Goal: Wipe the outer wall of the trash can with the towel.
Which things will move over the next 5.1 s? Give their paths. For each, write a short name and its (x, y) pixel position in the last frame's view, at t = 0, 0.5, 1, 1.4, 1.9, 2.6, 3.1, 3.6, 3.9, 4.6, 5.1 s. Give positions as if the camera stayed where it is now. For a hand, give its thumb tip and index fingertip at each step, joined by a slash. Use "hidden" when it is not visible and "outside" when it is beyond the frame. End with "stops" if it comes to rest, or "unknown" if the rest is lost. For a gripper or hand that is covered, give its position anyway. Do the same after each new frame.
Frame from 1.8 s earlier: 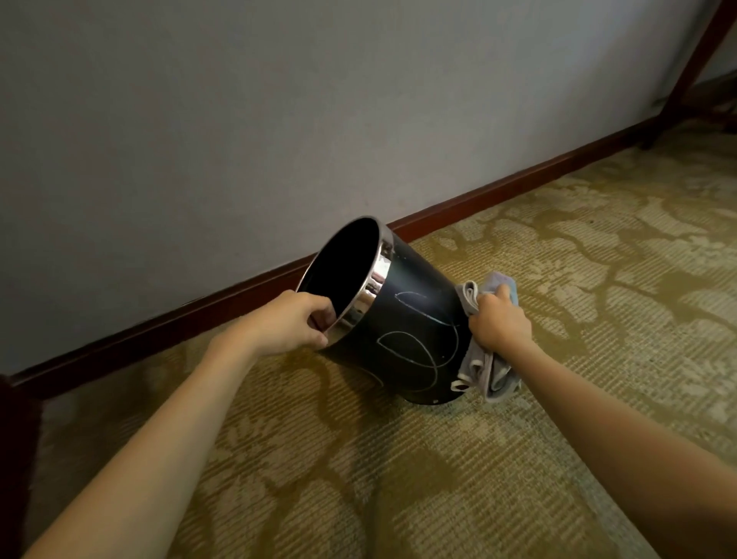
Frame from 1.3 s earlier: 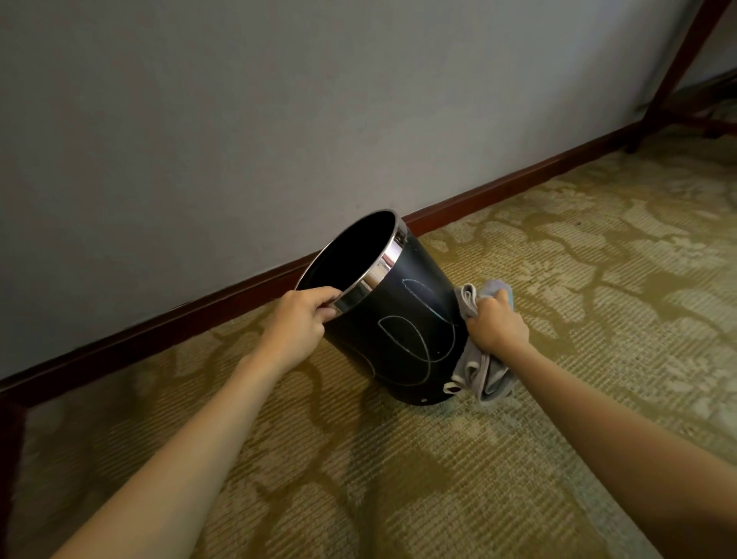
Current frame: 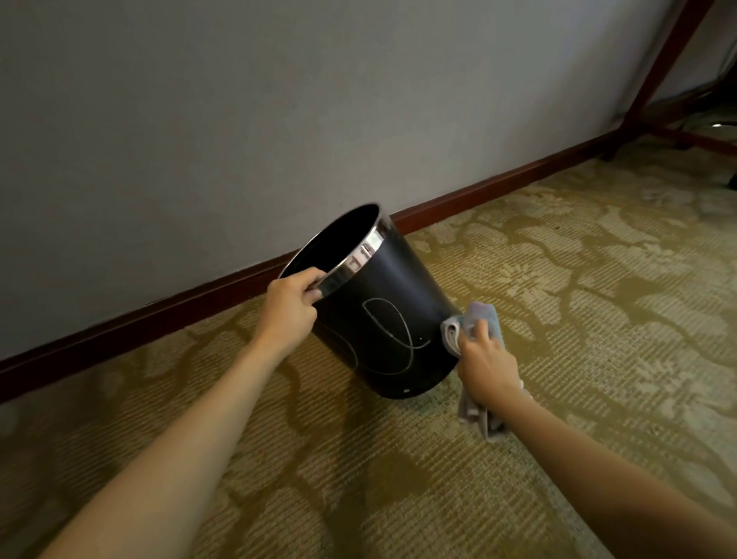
black trash can with silver rim: (375, 303) (371, 304) (362, 297) (362, 294) (359, 294) (364, 294) (368, 291) (374, 295) (376, 295) (370, 299) (367, 303)
folded gray towel: (477, 363) (417, 277) (440, 349) (428, 338) (393, 312) (414, 320) (462, 365) (443, 314) (462, 354) (451, 338) (455, 319)
left hand: (314, 291)/(335, 282) (316, 298)/(343, 287) (308, 294)/(330, 289) (300, 291)/(320, 287) (303, 294)/(322, 287) (333, 290)/(353, 283) (330, 291)/(351, 283) (348, 301)/(367, 296) (352, 300)/(372, 293) (318, 316)/(343, 307) (296, 323)/(322, 310)
right hand: (468, 355)/(463, 334) (407, 290)/(397, 256) (432, 328)/(433, 314) (413, 375)/(406, 320) (377, 331)/(371, 289) (405, 315)/(407, 297) (452, 355)/(452, 340) (438, 292)/(441, 291) (464, 321)/(466, 336) (446, 307)/(451, 312) (448, 290)/(457, 283)

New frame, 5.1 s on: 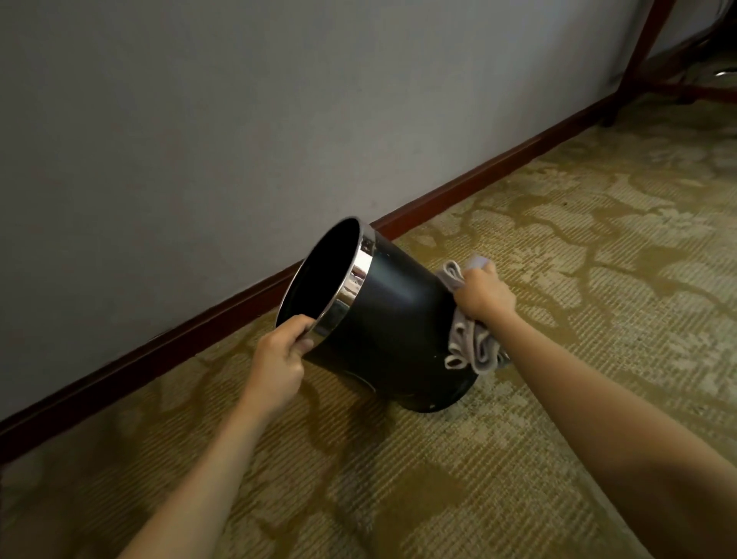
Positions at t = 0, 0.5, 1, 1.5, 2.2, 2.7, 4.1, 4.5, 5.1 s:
black trash can with silver rim: (378, 316) (401, 327) (378, 344) (379, 336) (380, 325) (381, 320) (380, 318) (391, 313) (406, 316)
folded gray towel: (472, 318) (481, 344) (451, 340) (452, 323) (436, 299) (449, 322) (478, 352) (462, 315) (468, 281)
left hand: (306, 346)/(332, 329) (355, 310)/(372, 313) (356, 274)/(368, 274) (294, 313)/(318, 298) (308, 305)/(330, 293) (320, 304)/(341, 304) (330, 300)/(349, 308) (366, 298)/(375, 310) (395, 325)/(418, 316)
right hand: (462, 289)/(470, 279) (472, 311)/(473, 319) (440, 333)/(439, 308) (443, 319)/(445, 305) (430, 309)/(409, 280) (435, 307)/(435, 289) (462, 330)/(462, 317) (453, 309)/(456, 300) (448, 252)/(457, 263)

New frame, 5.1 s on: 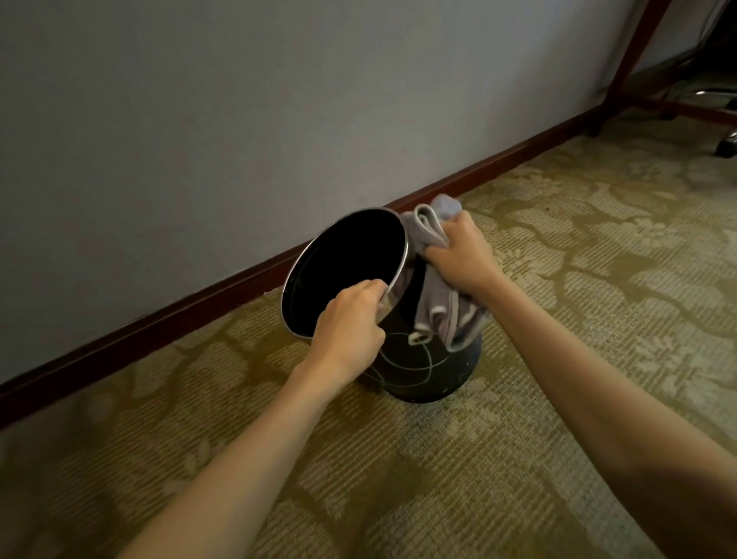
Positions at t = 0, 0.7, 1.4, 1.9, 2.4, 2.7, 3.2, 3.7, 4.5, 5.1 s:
black trash can with silver rim: (380, 307) (370, 309) (361, 325) (368, 323) (370, 341) (362, 338) (342, 338) (363, 338) (362, 331) (369, 328)
folded gray towel: (442, 275) (470, 342) (461, 335) (470, 337) (470, 348) (455, 329) (463, 351) (410, 283) stops
left hand: (369, 316)/(391, 307) (329, 297)/(342, 307) (308, 305)/(322, 286) (287, 319)/(316, 309) (293, 300)/(321, 289) (276, 299)/(296, 282) (254, 305)/(269, 288) (284, 305)/(303, 283) (291, 299)/(307, 281) (308, 291)/(328, 277)
right hand: (425, 246)/(432, 257) (460, 313)/(462, 325) (442, 308)/(445, 310) (452, 308)/(452, 310) (449, 321)/(453, 322) (428, 297)/(432, 298) (445, 327)/(445, 324) (400, 286)/(388, 268) (399, 294)/(389, 276) (400, 279)/(396, 269)

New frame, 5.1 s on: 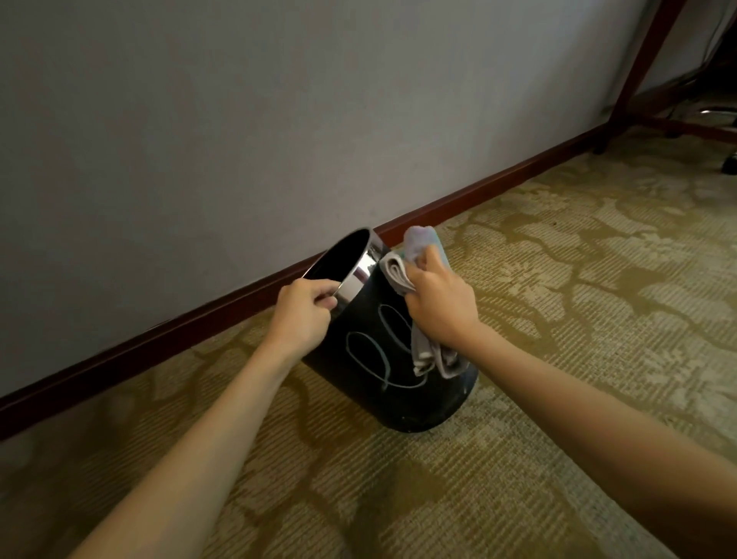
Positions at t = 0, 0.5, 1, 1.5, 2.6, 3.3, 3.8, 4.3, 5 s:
black trash can with silver rim: (385, 333) (367, 332) (382, 328) (375, 327) (360, 325) (363, 322) (372, 317) (370, 316) (378, 308)
folded gray towel: (423, 295) (488, 359) (454, 327) (417, 293) (471, 349) (450, 334) (405, 327) (482, 367) (457, 353)
left hand: (328, 297)/(346, 284) (304, 292)/(322, 285) (334, 283)/(350, 269) (339, 287)/(365, 287) (308, 284)/(325, 270) (329, 280)/(345, 275) (344, 275)/(358, 279) (339, 262)/(347, 261) (335, 313)/(346, 303)
right hand: (414, 287)/(410, 278) (473, 353)/(466, 342) (444, 332)/(431, 307) (410, 295)/(403, 275) (454, 360)/(437, 337) (437, 328)/(428, 307) (393, 318)/(394, 302) (468, 356)/(468, 345) (445, 326)/(449, 318)

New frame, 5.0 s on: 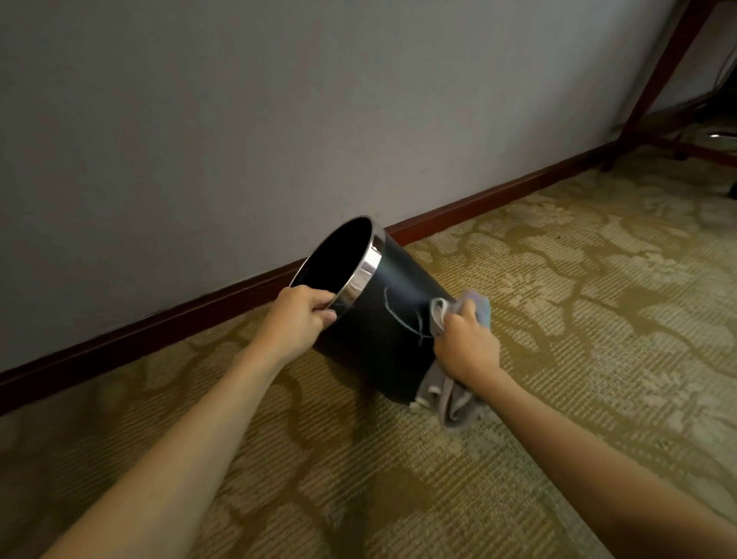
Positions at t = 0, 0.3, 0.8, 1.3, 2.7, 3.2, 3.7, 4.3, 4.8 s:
black trash can with silver rim: (379, 311) (378, 309) (374, 306) (372, 307) (361, 319) (369, 322) (392, 328) (296, 339) (307, 357)
folded gray towel: (456, 362) (434, 323) (432, 325) (474, 364) (454, 341) (455, 322) (482, 387) (370, 408) (404, 382)
left hand: (335, 314)/(347, 305) (343, 310)/(348, 317) (357, 308)/(360, 303) (332, 308)/(332, 307) (305, 345)/(313, 341) (306, 349)/(312, 346) (323, 329)/(338, 332) (241, 340)/(258, 343) (257, 382)/(273, 384)
right hand: (445, 333)/(450, 326) (423, 334)/(421, 305) (425, 309)/(428, 294) (463, 354)/(459, 335) (440, 306)/(449, 305) (437, 281)/(450, 274) (479, 339)/(486, 363) (378, 375)/(376, 387) (414, 360)/(406, 359)

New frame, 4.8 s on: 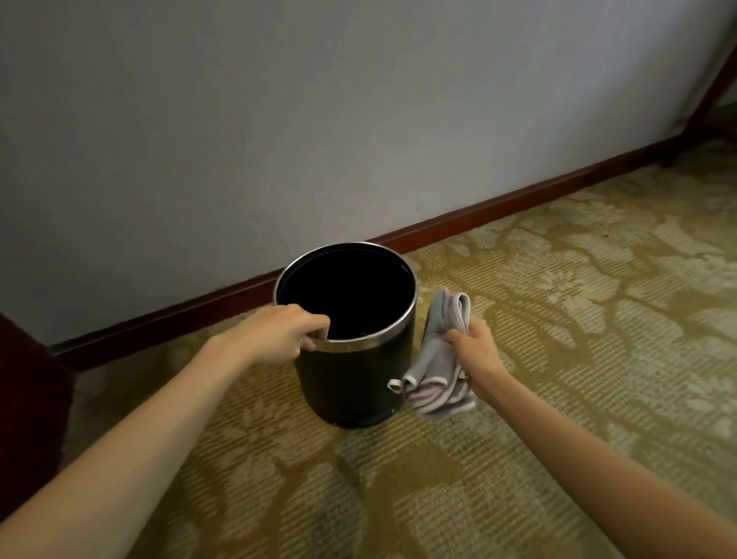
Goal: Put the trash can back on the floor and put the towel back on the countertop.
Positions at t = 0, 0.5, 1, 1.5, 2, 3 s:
folded gray towel: (438, 357) (468, 232) hidden hidden hidden hidden
left hand: (309, 345)/(322, 347) (335, 163)/(343, 179) unknown
right hand: (449, 338)/(441, 336) (480, 221)/(496, 187) unknown

